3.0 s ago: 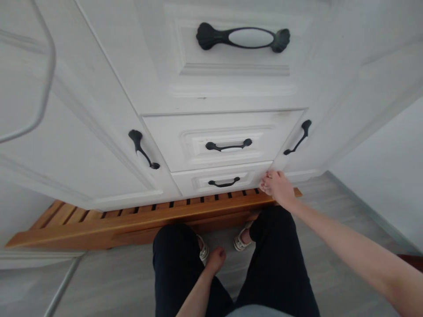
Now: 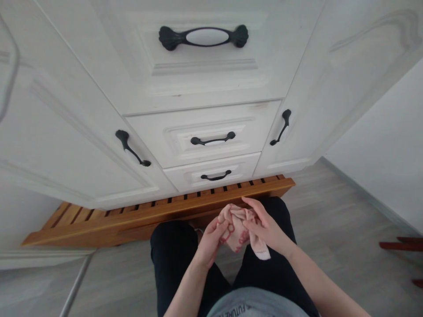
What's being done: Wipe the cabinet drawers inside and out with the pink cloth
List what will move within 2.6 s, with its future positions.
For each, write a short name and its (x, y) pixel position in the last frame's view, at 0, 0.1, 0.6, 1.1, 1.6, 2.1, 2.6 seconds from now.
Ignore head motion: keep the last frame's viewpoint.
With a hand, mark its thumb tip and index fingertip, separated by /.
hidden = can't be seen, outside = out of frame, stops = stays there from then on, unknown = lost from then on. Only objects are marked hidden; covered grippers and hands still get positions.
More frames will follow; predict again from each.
pink cloth: (238, 226) (237, 227) (236, 233) (233, 240) (225, 239) (228, 235) (232, 230)
left hand: (227, 221)/(231, 214) (226, 220)/(230, 215) (223, 221)/(227, 218) (221, 220)/(228, 216) (225, 234)/(228, 219) (219, 234)/(222, 215) (210, 211)/(212, 204)
right hand: (245, 223)/(240, 203) (247, 222)/(241, 208) (253, 217)/(248, 214) (256, 207)/(243, 217) (253, 248)/(253, 236) (266, 208)/(267, 200) (251, 298)/(230, 269)

